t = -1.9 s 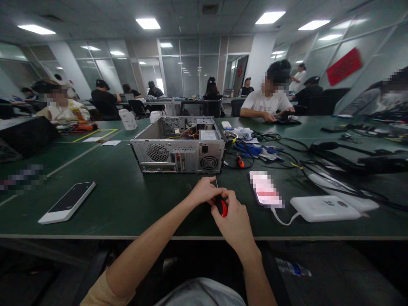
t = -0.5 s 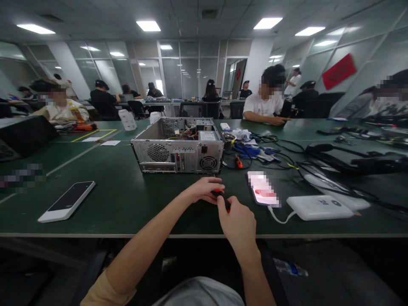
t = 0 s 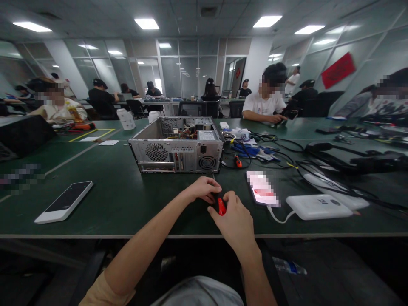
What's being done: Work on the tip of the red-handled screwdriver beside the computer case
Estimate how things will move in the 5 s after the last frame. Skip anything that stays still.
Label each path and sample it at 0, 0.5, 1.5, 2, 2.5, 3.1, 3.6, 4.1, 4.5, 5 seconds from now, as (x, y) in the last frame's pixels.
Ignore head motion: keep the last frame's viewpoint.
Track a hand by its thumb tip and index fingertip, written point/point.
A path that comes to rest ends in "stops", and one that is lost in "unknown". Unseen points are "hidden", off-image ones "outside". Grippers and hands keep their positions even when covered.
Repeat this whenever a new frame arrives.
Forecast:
right hand: (213, 204)/(223, 201) (222, 196)/(220, 207) (221, 197)/(223, 202) (223, 197)/(223, 207) (215, 202)/(223, 205) (211, 203)/(222, 202) (217, 199)/(222, 203) (221, 198)/(221, 209) (214, 202)/(222, 204) (221, 198)/(223, 206)

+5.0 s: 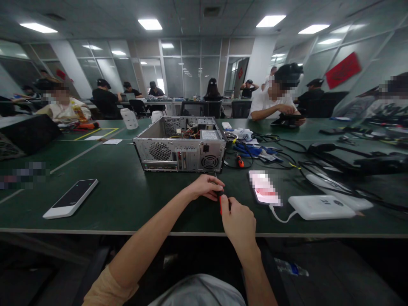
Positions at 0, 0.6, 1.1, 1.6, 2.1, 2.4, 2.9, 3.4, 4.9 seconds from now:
right hand: (224, 197)/(225, 205) (220, 200)/(226, 203) (222, 199)/(225, 201) (218, 204)/(218, 198) (221, 201)/(225, 191) (218, 199)/(224, 190) (218, 202)/(222, 193) (220, 203)/(224, 190) (221, 200)/(225, 190)

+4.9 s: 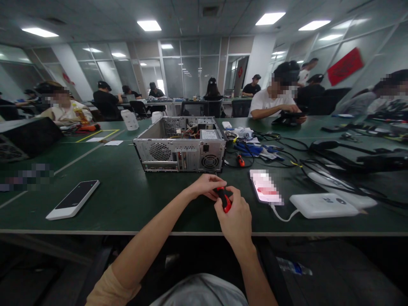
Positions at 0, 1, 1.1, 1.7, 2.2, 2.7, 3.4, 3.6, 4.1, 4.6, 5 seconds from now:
right hand: (221, 200)/(225, 189) (219, 204)/(221, 194) (220, 205)/(219, 198) (221, 197)/(222, 190) (218, 197)/(223, 188) (223, 207)/(215, 197) (218, 204)/(220, 197) (217, 198)/(222, 191) (222, 208)/(216, 198) (219, 199)/(222, 193) (217, 204)/(216, 194)

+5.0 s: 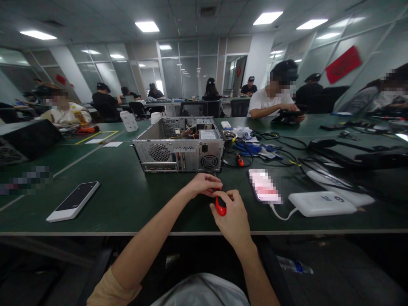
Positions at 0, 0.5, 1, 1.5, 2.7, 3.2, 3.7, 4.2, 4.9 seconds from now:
red and black screwdriver: (220, 203) (223, 199) (223, 198) (220, 203) (221, 202) (222, 202) (223, 203) (220, 204) (204, 206)
left hand: (224, 186)/(221, 183) (223, 185)/(223, 181) (226, 187)/(224, 182) (226, 186)/(222, 184) (226, 188)/(223, 185) (225, 189)/(223, 185) (224, 190)/(224, 187) (223, 192)/(219, 194) (210, 188)/(210, 185)
right hand: (216, 203)/(215, 194) (217, 199)/(222, 194) (218, 196)/(221, 190) (217, 205)/(214, 197) (217, 204)/(220, 194) (217, 205)/(220, 195) (218, 206)/(220, 195) (220, 208)/(218, 198) (194, 211)/(201, 198)

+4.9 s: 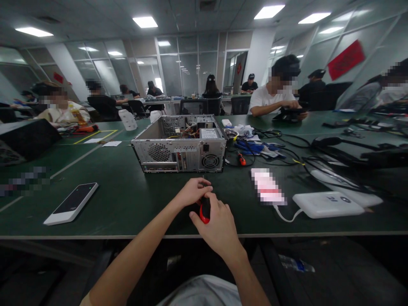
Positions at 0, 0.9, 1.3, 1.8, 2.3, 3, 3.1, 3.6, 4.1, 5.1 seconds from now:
red and black screwdriver: (205, 207) (201, 205) (200, 204) (200, 204) (202, 199) (199, 198) (200, 201) stops
left hand: (212, 188)/(211, 185) (208, 187)/(201, 175) (208, 186)/(202, 174) (209, 184)/(201, 174) (204, 187)/(203, 176) (203, 187)/(208, 184) (203, 189)/(209, 185) (206, 186)/(209, 185) (206, 189)/(206, 186) (206, 188)/(210, 188)
right hand: (195, 212)/(202, 199) (197, 207)/(201, 197) (198, 206)/(201, 196) (197, 205)/(203, 198) (204, 199)/(205, 205) (200, 199)/(200, 196) (196, 201)/(200, 197) (202, 201)/(206, 203) (195, 207)/(206, 200) (198, 204)/(206, 203)

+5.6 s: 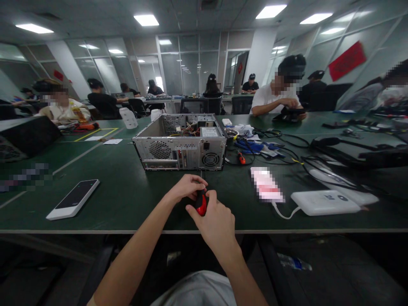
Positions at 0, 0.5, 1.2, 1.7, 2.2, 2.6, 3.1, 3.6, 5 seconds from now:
right hand: (192, 204)/(205, 200) (193, 199)/(201, 200) (198, 198)/(203, 199) (198, 200)/(204, 195) (196, 201)/(203, 204) (201, 198)/(204, 206) (198, 201)/(203, 204) (204, 208)/(198, 194) (203, 208)/(196, 198)

